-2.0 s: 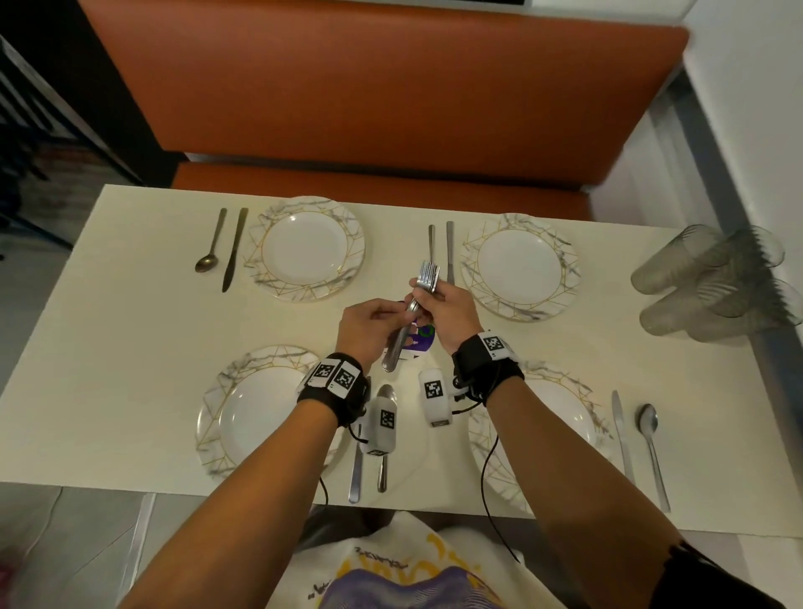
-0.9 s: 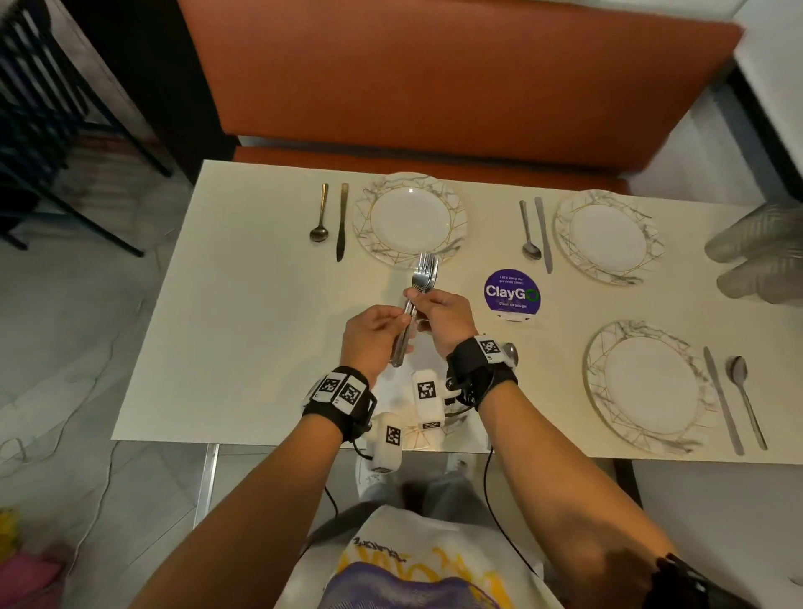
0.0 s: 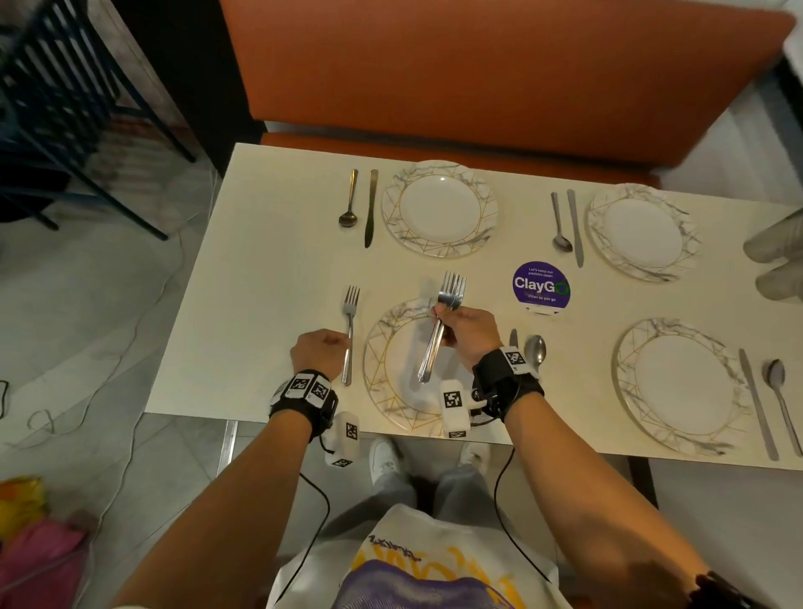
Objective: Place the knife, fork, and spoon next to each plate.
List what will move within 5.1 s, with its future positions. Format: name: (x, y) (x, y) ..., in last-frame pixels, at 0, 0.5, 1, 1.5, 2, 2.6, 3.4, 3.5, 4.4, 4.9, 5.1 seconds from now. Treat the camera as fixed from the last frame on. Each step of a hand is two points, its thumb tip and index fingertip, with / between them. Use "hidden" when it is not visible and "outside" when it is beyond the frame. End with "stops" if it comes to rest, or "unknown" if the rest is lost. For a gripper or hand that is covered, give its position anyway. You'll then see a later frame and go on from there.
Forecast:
silver fork: (349, 331) (353, 346) (351, 359) stops
silver fork: hidden hidden hidden hidden hidden (634, 328) (616, 379) (618, 378) (627, 389) stops
silver fork (bunch of forks): (440, 324) (442, 330) (445, 336) (455, 336) (522, 319) (639, 330) (677, 369) (676, 369) (683, 327) (632, 291) (621, 291)
left hand: (345, 342)/(353, 340) (349, 341)/(341, 346) (348, 350)/(348, 356) (357, 319)/(355, 324) (517, 324)/(516, 307) (623, 331)/(617, 315) (597, 374)/(604, 378) (596, 375)/(608, 378) (683, 345)/(678, 340) (626, 279)/(607, 277) (622, 272)/(614, 278)
right hand: (436, 308)/(434, 319) (438, 313)/(436, 325) (439, 319)/(437, 332) (452, 319)/(450, 331) (514, 302)/(515, 321) (634, 312)/(626, 320) (672, 351)/(666, 359) (673, 351)/(667, 358) (681, 311)/(674, 316) (653, 307)/(648, 312) (629, 304)/(624, 305)

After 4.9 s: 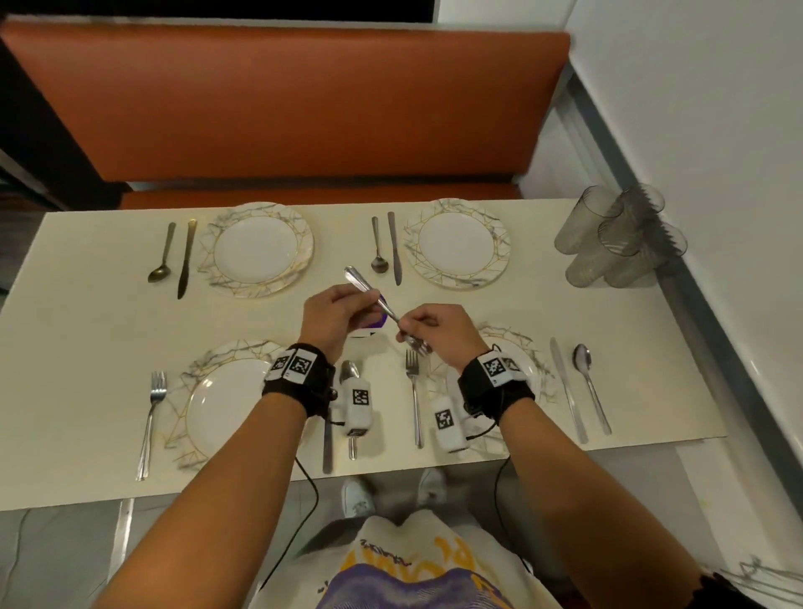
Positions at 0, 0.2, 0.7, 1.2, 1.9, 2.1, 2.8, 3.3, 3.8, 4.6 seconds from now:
silver fork (bunch of forks): (385, 309) (381, 309) (414, 299) (461, 282) (473, 286) (470, 285) (467, 286) (467, 285) (413, 275) (316, 246)
left hand: (375, 298)/(368, 298) (376, 292)/(378, 297) (410, 282)/(409, 287) (461, 263)/(462, 268) (474, 268)/(473, 275) (472, 268)/(471, 276) (466, 269)/(467, 277) (468, 270)/(470, 274) (411, 296)/(414, 290) (281, 296)/(287, 298)
right hand: (403, 321)/(403, 326) (385, 321)/(385, 323) (419, 309)/(423, 309) (526, 261)/(526, 262) (527, 264)/(532, 265) (525, 260)/(525, 263) (520, 244)/(521, 246) (485, 242)/(482, 244) (413, 243)/(413, 246) (315, 248)/(312, 247)

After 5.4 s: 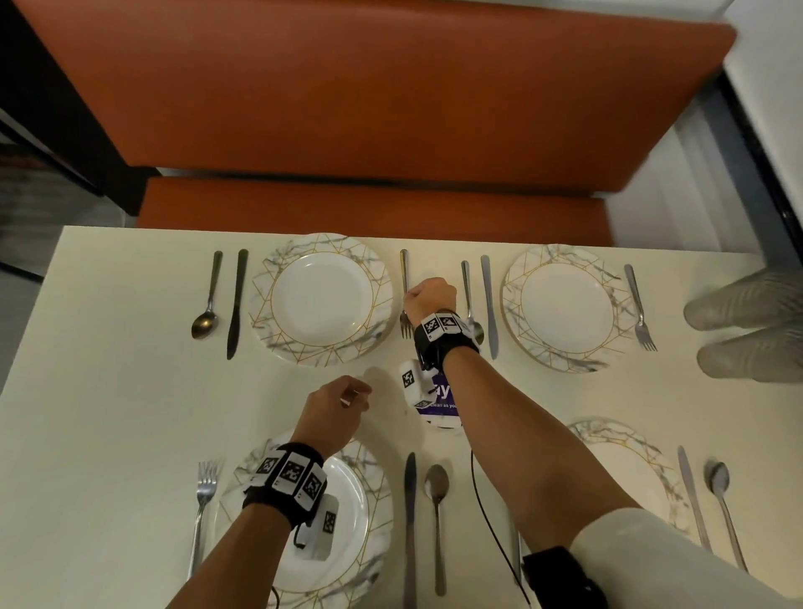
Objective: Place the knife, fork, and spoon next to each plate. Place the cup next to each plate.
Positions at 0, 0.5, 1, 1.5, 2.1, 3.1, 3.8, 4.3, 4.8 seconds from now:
ribbed clear drinking glass: (748, 354) (748, 354) (748, 354) (752, 351) (757, 347) (587, 351) (269, 378) (246, 374) (243, 376)
ribbed clear drinking glass: (789, 362) (789, 362) (789, 362) (789, 362) (777, 347) (640, 341) (372, 385) (376, 396) (384, 402)
left hand: (361, 394)/(372, 393) (357, 393)/(368, 391) (446, 382)/(456, 382) (761, 377)/(766, 378) (799, 383)/outside (657, 380)/(618, 312) (289, 402)/(246, 350) (259, 401)/(220, 349) (266, 400)/(209, 344)
right hand: (411, 295)/(410, 302) (419, 299)/(414, 307) (510, 340)/(500, 336) outside/(796, 358) outside (699, 377)/(715, 320) (360, 449)/(365, 372) (374, 461)/(360, 392) (375, 468)/(367, 392)

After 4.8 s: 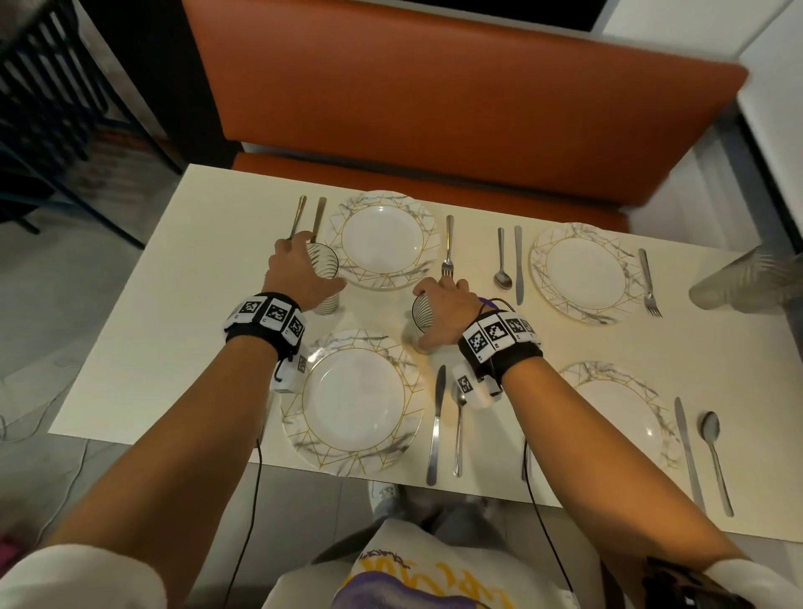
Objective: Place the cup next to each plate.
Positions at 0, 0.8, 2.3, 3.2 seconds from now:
ribbed clear drinking glass: (728, 280) (728, 280) (722, 280) (565, 305)
ribbed clear drinking glass: (768, 286) (768, 286) (758, 283) (652, 333)
left hand: (344, 283)/(307, 238) (587, 257)/(580, 238) (787, 289)/(764, 242) (624, 321)/(580, 274)
right hand: (422, 344)/(420, 292) (645, 280)/(646, 269) outside (687, 351)/(705, 308)

